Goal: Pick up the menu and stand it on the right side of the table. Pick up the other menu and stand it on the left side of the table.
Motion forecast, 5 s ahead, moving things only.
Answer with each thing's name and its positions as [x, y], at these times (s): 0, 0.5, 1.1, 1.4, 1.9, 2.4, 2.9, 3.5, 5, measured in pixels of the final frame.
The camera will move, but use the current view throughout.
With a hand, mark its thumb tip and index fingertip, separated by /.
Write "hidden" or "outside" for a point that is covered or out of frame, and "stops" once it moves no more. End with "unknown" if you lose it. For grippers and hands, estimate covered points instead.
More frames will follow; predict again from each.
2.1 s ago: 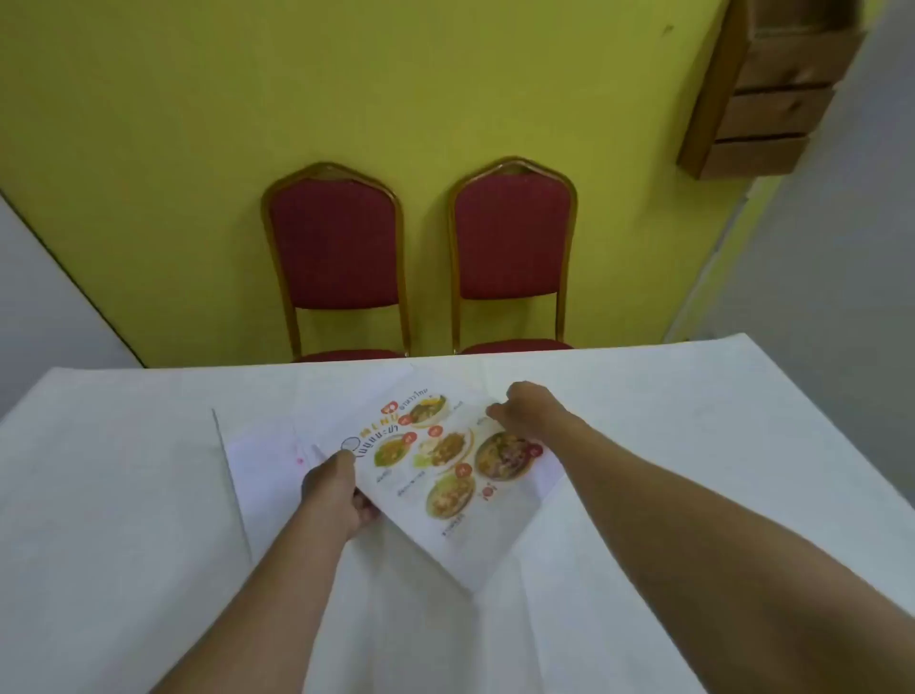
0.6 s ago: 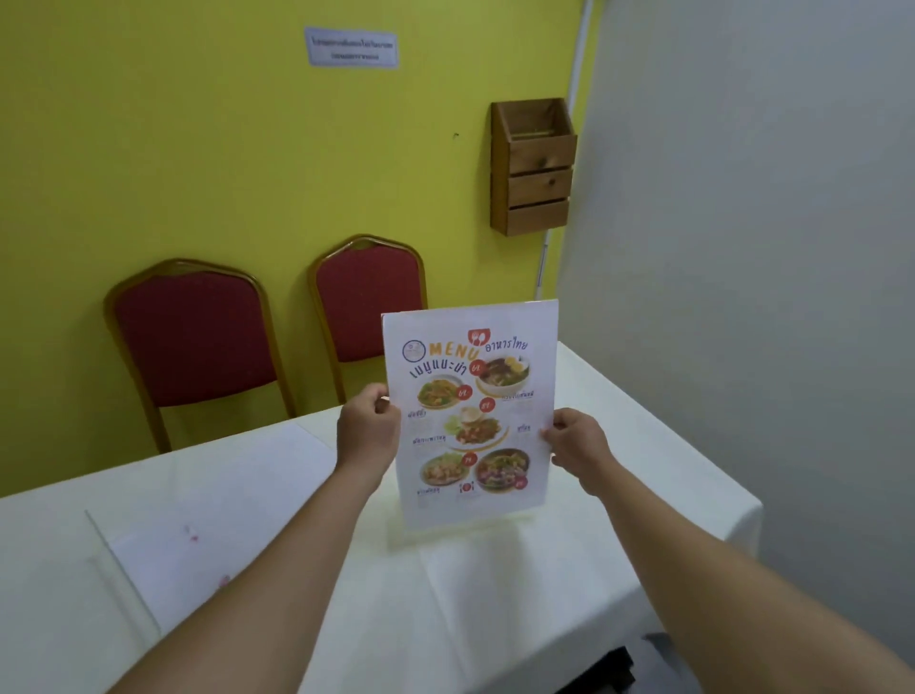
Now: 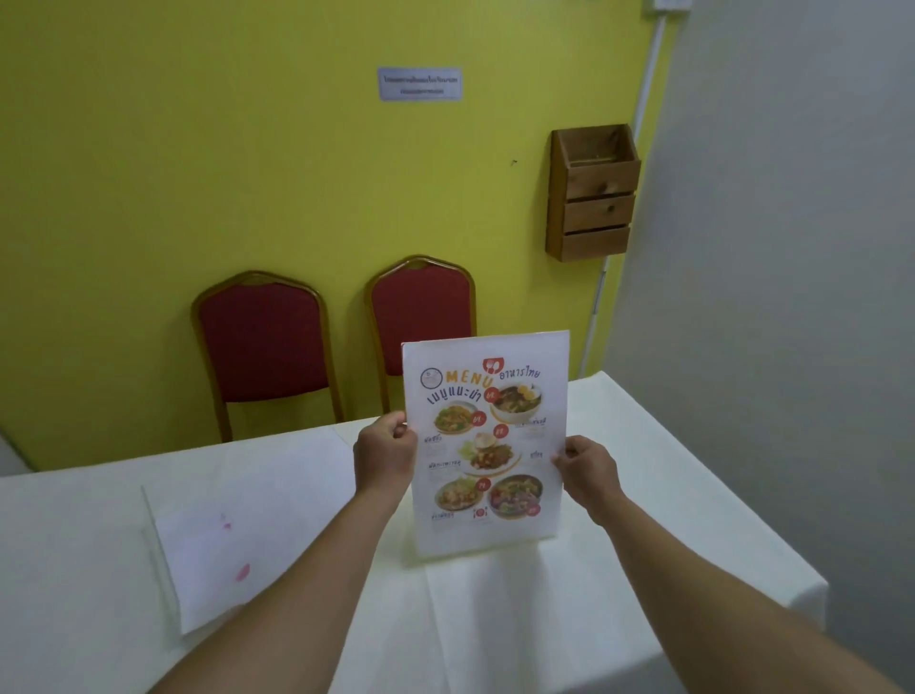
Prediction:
Chinese food menu in clear stand: [254, 518] [254, 518] [254, 518] [254, 518] [236, 523] [229, 525] [172, 504] [66, 461] [253, 497]
left hand: [406, 435]/[416, 441] [405, 444]/[416, 451] [298, 498]/[286, 486] [215, 534]/[203, 523] [171, 559]/[175, 522] [123, 580]/[141, 532] [193, 588]/[181, 543] [24, 519]/[46, 497] [186, 529]/[186, 522]
right hand: [559, 459]/[548, 459] [557, 461]/[551, 463] [454, 580]/[465, 587] [316, 557]/[336, 541] [339, 495]/[364, 483] [336, 465]/[353, 474] [245, 432]/[249, 443] [219, 439]/[250, 431] [348, 505]/[346, 508]

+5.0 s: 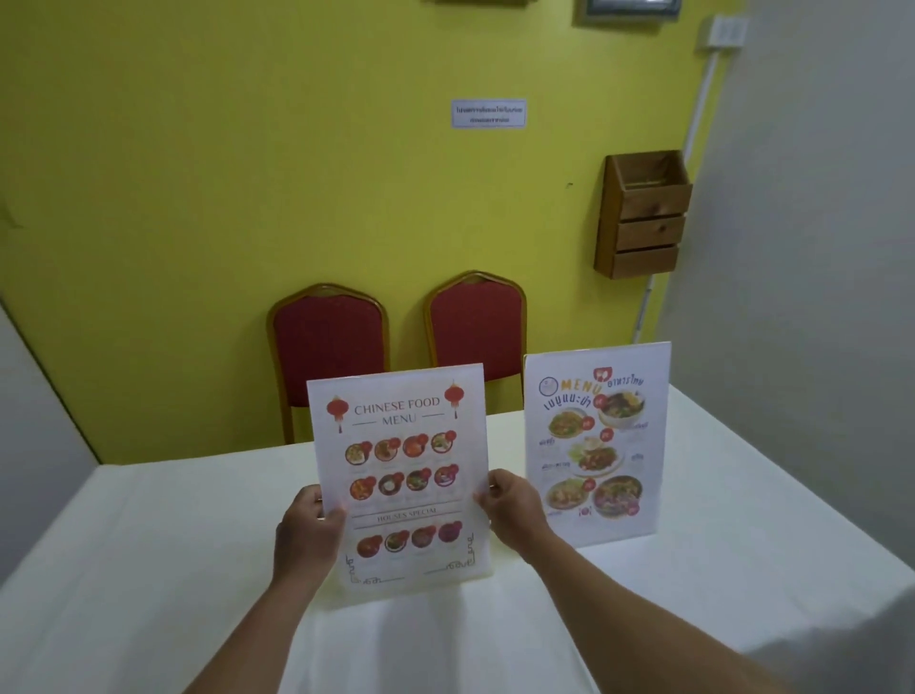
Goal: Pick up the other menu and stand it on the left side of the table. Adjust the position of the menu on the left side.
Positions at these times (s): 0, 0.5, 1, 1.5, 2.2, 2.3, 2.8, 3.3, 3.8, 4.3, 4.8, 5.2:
Chinese food menu in clear stand: [406, 478] [408, 489] [408, 489] hidden hidden hidden [249, 438] [198, 431] [184, 436] [186, 440] [187, 441] [174, 433]
left hand: [341, 506]/[340, 500] [319, 590]/[319, 595] [299, 579]/[297, 567] unknown
right hand: [478, 492]/[475, 494] [503, 565]/[512, 563] [499, 554]/[518, 524] unknown

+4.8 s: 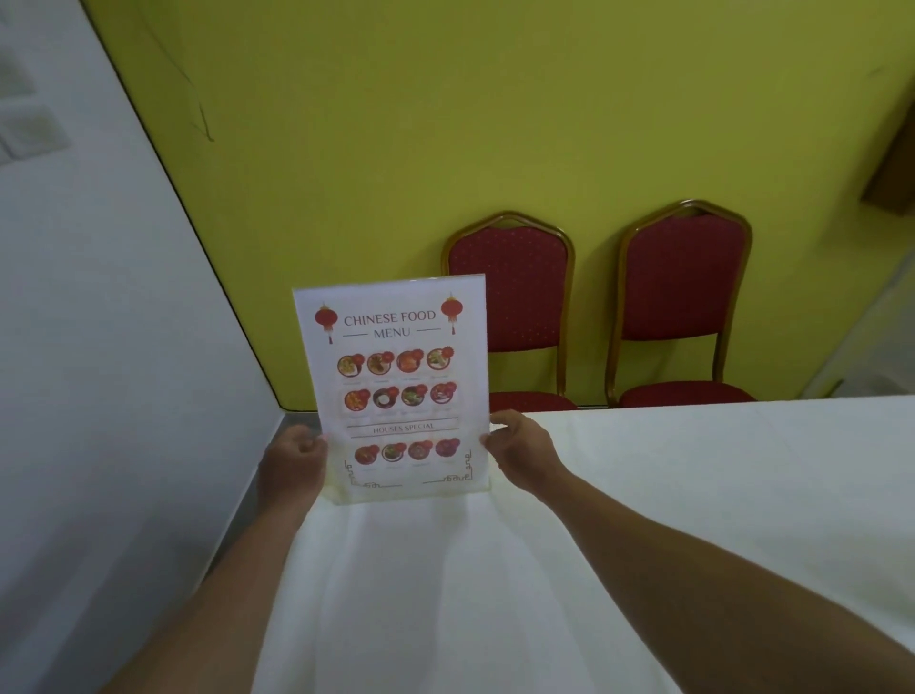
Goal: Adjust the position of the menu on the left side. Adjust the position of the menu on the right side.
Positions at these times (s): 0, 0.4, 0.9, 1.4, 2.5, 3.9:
Chinese food menu in clear stand: [399, 391] [382, 379] [382, 379] hidden hidden hidden
left hand: [321, 439]/[323, 447] [406, 481]/[415, 501] [809, 630]/[821, 653] outside outside outside
right hand: [483, 432]/[487, 423] [584, 478]/[577, 482] outside outside outside outside

